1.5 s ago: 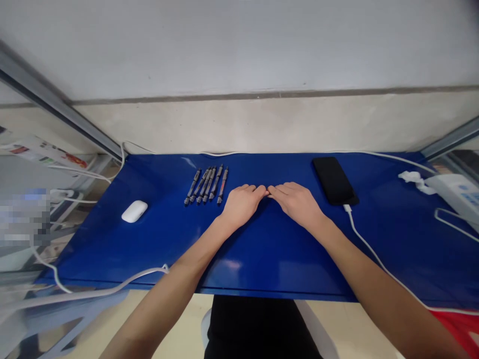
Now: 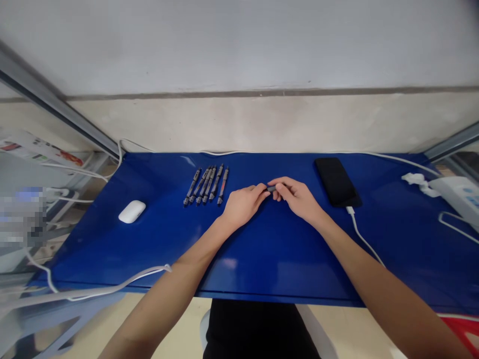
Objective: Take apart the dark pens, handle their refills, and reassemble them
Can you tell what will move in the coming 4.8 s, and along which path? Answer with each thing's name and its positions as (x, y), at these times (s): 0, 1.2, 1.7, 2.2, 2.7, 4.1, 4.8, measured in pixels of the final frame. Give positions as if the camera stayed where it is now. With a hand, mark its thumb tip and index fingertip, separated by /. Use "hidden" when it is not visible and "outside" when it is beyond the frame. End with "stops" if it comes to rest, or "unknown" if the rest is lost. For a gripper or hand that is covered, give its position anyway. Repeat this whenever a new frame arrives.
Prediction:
dark pen grip section: (266, 189) (268, 192) (256, 193) (255, 191) (254, 191) (261, 193) (248, 191)
dark pen barrel: (277, 187) (282, 189) (287, 185) (298, 179) (296, 178) (293, 184) hidden
left hand: (269, 194)/(264, 194) (270, 196)/(264, 197) (268, 191)/(257, 196) (265, 187)/(262, 192) (264, 186)/(262, 191) (266, 195)/(269, 190) (260, 181)/(250, 199)
right hand: (275, 186)/(269, 185) (274, 189)/(269, 183) (280, 183)/(276, 183) (298, 171)/(293, 176) (296, 179)/(293, 179) (278, 185)/(278, 187) (281, 180)/(282, 187)

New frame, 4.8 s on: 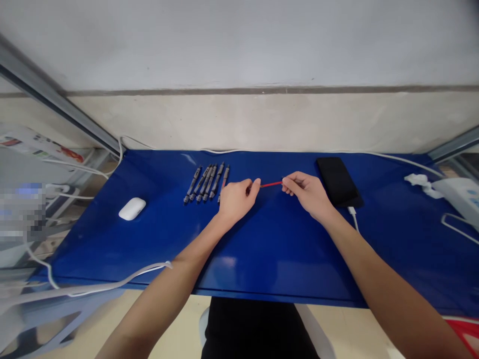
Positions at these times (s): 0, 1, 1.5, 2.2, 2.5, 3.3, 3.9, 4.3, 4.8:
left hand: (261, 180)/(250, 198) (253, 175)/(242, 193) stops

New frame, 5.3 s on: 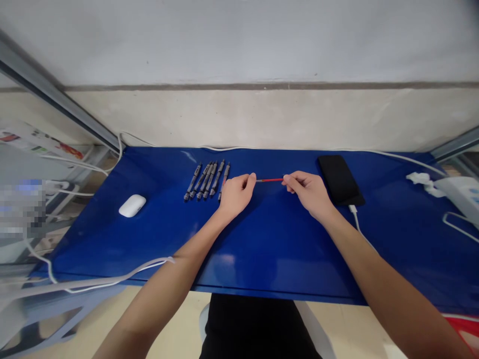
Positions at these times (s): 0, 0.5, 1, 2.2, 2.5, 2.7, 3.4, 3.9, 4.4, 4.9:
dark pen grip section: (245, 184) (246, 185) (246, 184) (250, 188) (258, 194) (259, 197) (257, 195) (254, 191) stops
dark pen barrel: hidden hidden hidden hidden (292, 179) (292, 179) (292, 179) (295, 177) (297, 175) (301, 171)
red pen refill: (270, 181) (272, 180) (272, 180) (274, 182) (266, 192) (266, 194) (265, 192) (265, 187) stops
left hand: (255, 174)/(244, 191) (255, 174)/(244, 191) (255, 174)/(245, 191) (261, 179)/(251, 196) (272, 191)/(256, 203) (277, 197)/(258, 203) (276, 193)/(254, 203) (274, 187)/(252, 199) stops
right hand: (284, 176)/(284, 186) (286, 172)/(286, 189) (287, 173)/(285, 189) (286, 172)/(288, 191) (273, 186)/(278, 202) (273, 187)/(276, 204) (279, 180)/(275, 199) (283, 182)/(284, 166) (291, 176)/(290, 174) (299, 164)/(294, 172)

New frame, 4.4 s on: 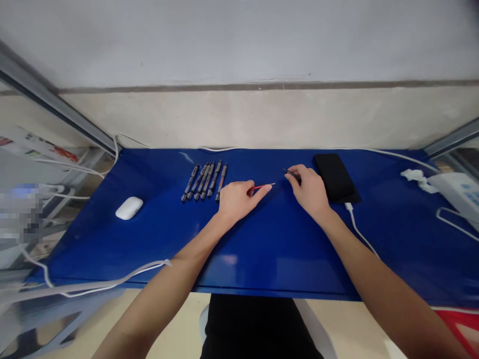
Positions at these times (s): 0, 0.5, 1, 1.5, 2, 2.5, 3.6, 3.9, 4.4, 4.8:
dark pen grip section: (250, 191) (249, 190) (249, 190) (250, 190) (251, 191) (260, 193) (267, 187) (268, 188) (271, 194) (264, 194)
dark pen barrel: (293, 175) (297, 170) (292, 172) (286, 175) (281, 180) (278, 185) (284, 188) (284, 187) (278, 193) (281, 189)
left hand: (271, 186)/(248, 198) (268, 184)/(248, 198) (268, 185)/(250, 198) (268, 185)/(249, 199) (268, 186)/(249, 199) (270, 192)/(262, 193) (272, 193)/(267, 193) (269, 190)/(264, 195) (275, 197)/(273, 192) (277, 199)/(269, 192)
right hand: (288, 175)/(287, 173) (295, 163)/(291, 171) (291, 168)/(286, 174) (285, 171)/(283, 176) (277, 178)/(277, 179) (267, 188)/(269, 186) (271, 184)/(278, 197) (274, 182)/(276, 193) (272, 183)/(282, 202) (271, 184)/(278, 197)

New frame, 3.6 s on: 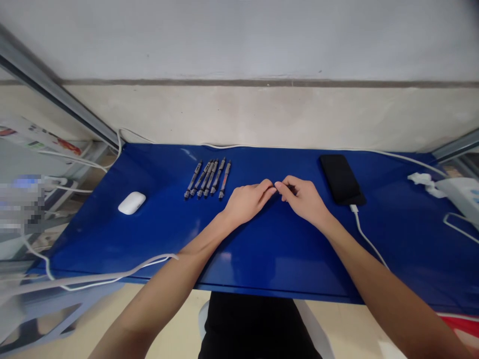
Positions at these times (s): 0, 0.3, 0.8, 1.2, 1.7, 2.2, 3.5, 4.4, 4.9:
dark pen grip section: (271, 186) (271, 187) (275, 194) (268, 193) (270, 187) hidden (258, 178) (275, 197) (278, 201)
dark pen barrel: (288, 187) (289, 187) (282, 193) (286, 189) (287, 189) hidden (280, 183) (296, 185) (301, 183)
left hand: (276, 192)/(270, 192) (273, 189)/(267, 194) (279, 197)/(276, 191) (281, 198)/(273, 191) (276, 192)/(268, 195) (278, 194)/(269, 196) (271, 179)/(267, 182) (285, 199)/(279, 207) (287, 204)/(281, 214)
right hand: (276, 183)/(282, 196) (279, 181)/(280, 192) (277, 182)/(286, 202) (276, 183)/(282, 196) (275, 184)/(281, 197) (276, 182)/(286, 201) (282, 178)/(278, 182) (306, 161)/(288, 178) (314, 158)/(295, 174)

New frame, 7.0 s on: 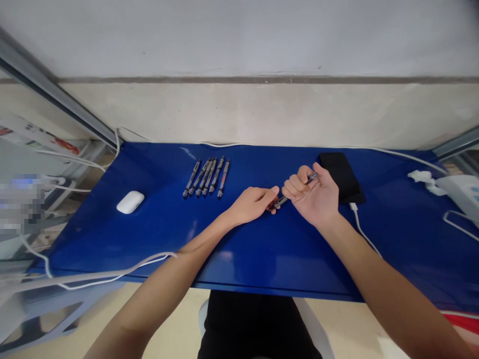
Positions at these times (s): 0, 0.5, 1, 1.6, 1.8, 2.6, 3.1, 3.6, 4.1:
left hand: (280, 187)/(277, 211) (280, 187)/(277, 210) (280, 187)/(275, 211) (280, 187)/(275, 210) (280, 187)/(274, 210) (280, 188)/(274, 210) (283, 193)/(271, 211) (284, 195)/(273, 212) (285, 200)/(277, 211)
right hand: (314, 158)/(310, 185) (310, 161)/(312, 184) (310, 163)/(310, 184) (307, 164)/(308, 185) (306, 164)/(308, 185) (305, 165)/(309, 185) (306, 163)/(309, 185) (318, 156)/(309, 183) (317, 155)/(307, 182)

